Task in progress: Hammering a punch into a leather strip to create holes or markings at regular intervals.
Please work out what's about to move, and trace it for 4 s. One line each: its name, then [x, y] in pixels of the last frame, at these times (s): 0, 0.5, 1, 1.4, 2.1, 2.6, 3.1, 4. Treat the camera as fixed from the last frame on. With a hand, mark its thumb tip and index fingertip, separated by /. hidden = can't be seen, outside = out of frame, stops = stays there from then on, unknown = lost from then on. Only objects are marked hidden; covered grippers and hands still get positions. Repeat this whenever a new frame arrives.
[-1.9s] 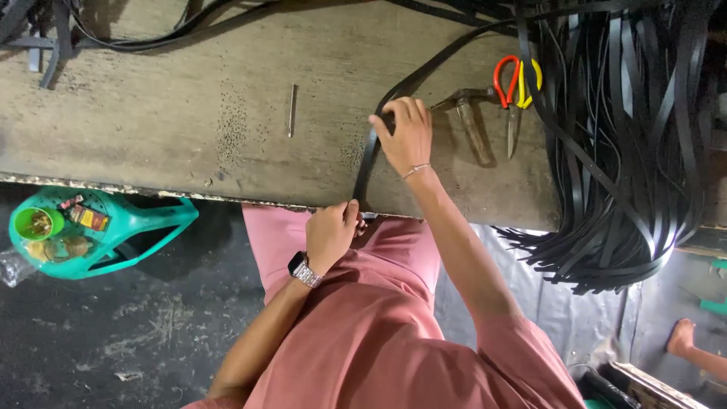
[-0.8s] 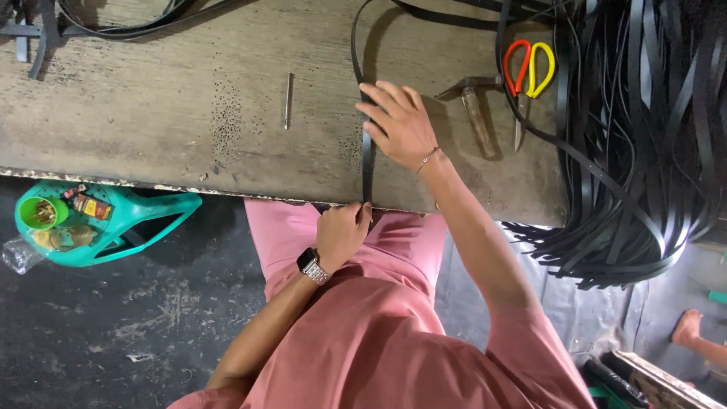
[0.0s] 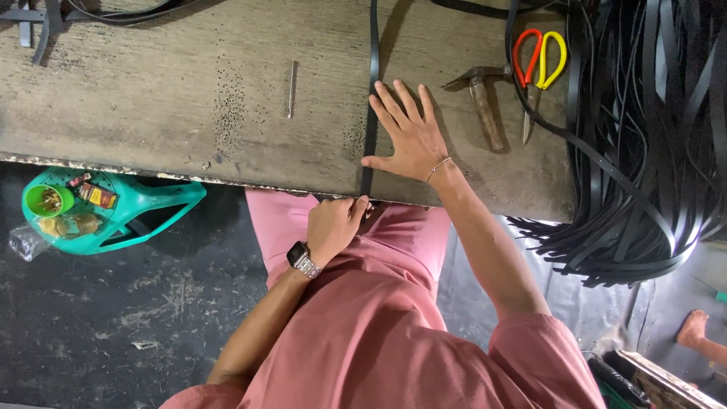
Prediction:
thin metal punch: [292, 89] [292, 89] [297, 84] [314, 98] [347, 125] [354, 136] [358, 136] [367, 141]
left hand: [366, 200]/[351, 220] [347, 175]/[332, 197] [289, 97]/[286, 105] [322, 112]/[320, 116] [348, 136]/[347, 114] [359, 135]/[361, 137] [362, 135]/[364, 139] [367, 147]/[371, 153]
right hand: [358, 163]/[369, 96] [355, 172]/[368, 103] [358, 180]/[373, 100] [358, 183]/[371, 100] [355, 190]/[364, 108] [355, 185]/[369, 103] [355, 183]/[369, 101] [454, 106]/[497, 77]

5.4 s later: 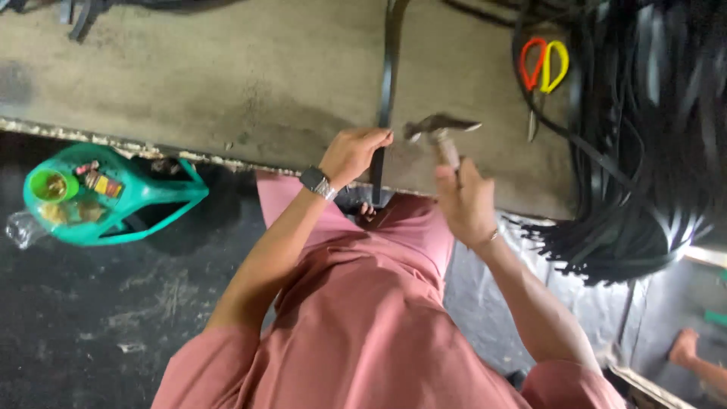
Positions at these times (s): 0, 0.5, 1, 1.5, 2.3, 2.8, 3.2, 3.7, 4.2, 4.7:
thin metal punch: [387, 135] [388, 139] [382, 118] [377, 118] [384, 123] [387, 125] [388, 129] [389, 127] [388, 126] [375, 103]
wooden-handled hammer: [448, 151] [484, 113] [490, 108] [490, 108] [490, 108] [471, 122] [502, 129] [485, 97] [479, 98] [479, 98]
left hand: [387, 139]/[388, 138] [391, 142]/[390, 141] [389, 123]/[384, 135] [383, 116]/[385, 119] [384, 125]/[389, 130] [383, 129]/[388, 131] [385, 130]/[392, 131] [388, 131]/[391, 129] [390, 128]/[389, 132] [380, 99]/[381, 104]
right hand: [444, 169]/[459, 184] [461, 125]/[478, 103] [377, 155]/[383, 122] [374, 155]/[383, 115] [445, 124]/[468, 101] [455, 137]/[469, 143] [457, 149]/[477, 150] [481, 109]/[502, 108] [380, 142]/[382, 116] [378, 142]/[384, 113]

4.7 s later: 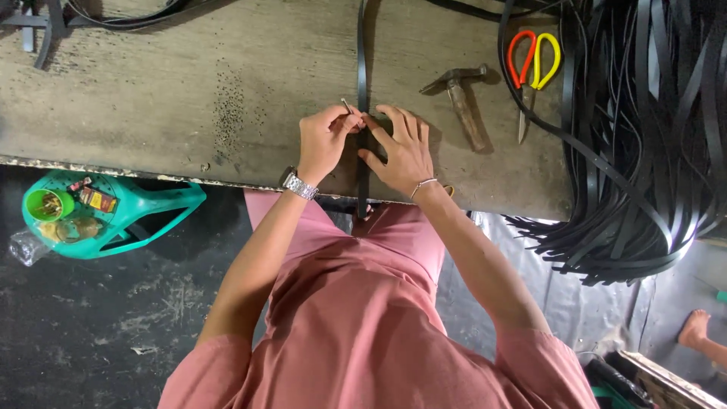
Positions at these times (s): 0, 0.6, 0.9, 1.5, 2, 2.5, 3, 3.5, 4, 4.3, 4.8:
thin metal punch: [352, 114] [359, 116] [367, 122] [369, 126] [369, 122] [368, 125] [349, 110] [347, 107] [351, 106] [356, 109] [363, 114]
wooden-handled hammer: [462, 103] [462, 103] [465, 100] [402, 127] [479, 102] [454, 102] stops
left hand: [357, 110]/[359, 114] [365, 119]/[363, 125] [369, 125]/[368, 132] [368, 127]/[365, 133] [369, 127]/[370, 127] [371, 127]/[370, 128] [350, 105]/[354, 109] [352, 105]/[357, 110] [354, 104]/[359, 111] [361, 112]/[364, 118] [360, 119]/[367, 122]
right hand: [359, 152]/[364, 121] [361, 152]/[365, 119] [461, 118]/[481, 108] [396, 150]/[420, 147] [463, 120]/[479, 128] [362, 139]/[364, 109] [356, 158]/[363, 128] [354, 166]/[363, 138] [354, 167]/[364, 139] [355, 168]/[364, 137] [456, 121]/[474, 110]

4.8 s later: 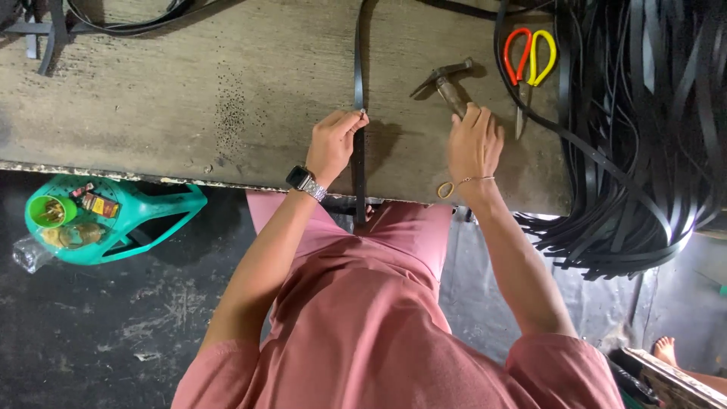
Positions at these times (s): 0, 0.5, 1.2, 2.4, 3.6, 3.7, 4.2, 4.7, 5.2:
thin metal punch: [362, 114] [367, 121] [363, 119] [345, 117] [353, 120] [355, 119] [362, 126] stops
wooden-handled hammer: [452, 98] [398, 129] [466, 102] [454, 100] [454, 100] [454, 100] [455, 103] [392, 142] [432, 139]
left hand: [359, 119]/[366, 122] [362, 121]/[363, 127] [362, 124]/[366, 124] [347, 114]/[350, 114] [353, 123]/[359, 130] [355, 123]/[360, 129] [362, 128]/[363, 130] [360, 128]/[356, 139] [363, 131]/[365, 131]
right hand: [454, 119]/[471, 108] [389, 152]/[411, 151] [454, 123]/[470, 129] [352, 161]/[359, 127] [353, 160]/[363, 125] [355, 159]/[366, 121] [448, 120]/[468, 113] [396, 160]/[422, 167] [433, 157]/[450, 173]

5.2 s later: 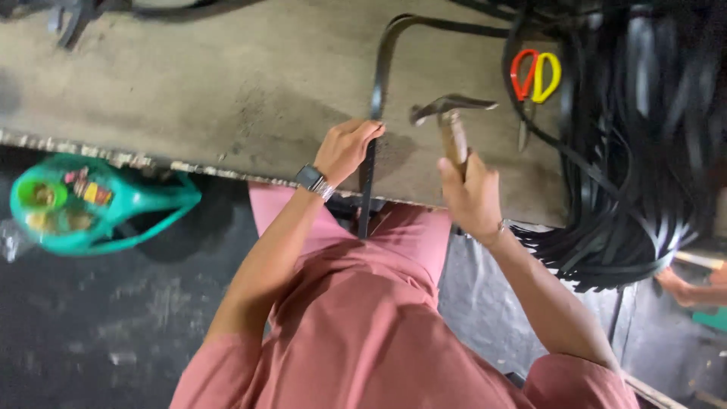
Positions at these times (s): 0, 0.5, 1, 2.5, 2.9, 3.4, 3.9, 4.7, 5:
thin metal punch: [381, 127] [380, 126] [365, 113] [368, 113] [368, 112] [374, 116] [380, 122] stops
wooden-handled hammer: [453, 137] [484, 104] [484, 104] [484, 104] [484, 104] [484, 104] [455, 120] [430, 143] [499, 109]
left hand: [379, 130]/[380, 130] [382, 130]/[381, 129] [367, 109]/[370, 116] [371, 112]/[374, 114] [373, 113]/[377, 115] [371, 120]/[377, 124] [376, 125]/[378, 128] stops
right hand: [445, 160]/[459, 176] [449, 131]/[458, 107] [367, 148]/[372, 117] [365, 162]/[375, 114] [364, 161]/[375, 114] [424, 136]/[440, 109] [448, 147]/[460, 157] [424, 167]/[443, 184] [491, 122]/[508, 127]

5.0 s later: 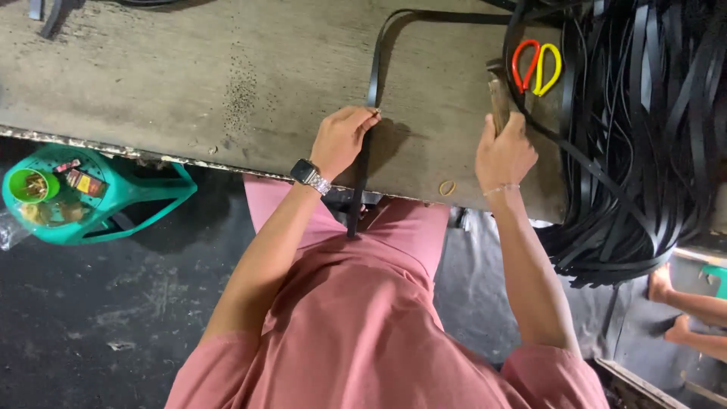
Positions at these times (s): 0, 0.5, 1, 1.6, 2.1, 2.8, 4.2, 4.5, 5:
thin metal punch: [376, 114] [376, 116] [350, 99] [362, 109] [364, 110] [361, 110] [374, 116] stops
wooden-handled hammer: [500, 103] [480, 107] [480, 107] [480, 107] [480, 107] [480, 107] [475, 108] [457, 130] [634, 247]
left hand: [375, 119]/[378, 119] [379, 119]/[376, 121] [352, 97]/[356, 97] [368, 109]/[369, 111] [369, 109]/[371, 111] [366, 109]/[369, 114] [375, 121]/[376, 124] [373, 121]/[373, 126] [371, 126]/[374, 124]
right hand: [491, 117]/[508, 122] [368, 137]/[372, 101] [362, 151]/[368, 114] [358, 159]/[371, 119] [358, 160]/[373, 123] [359, 160]/[371, 116] [465, 123]/[484, 119] [436, 145]/[451, 148] [550, 180]/[551, 174]

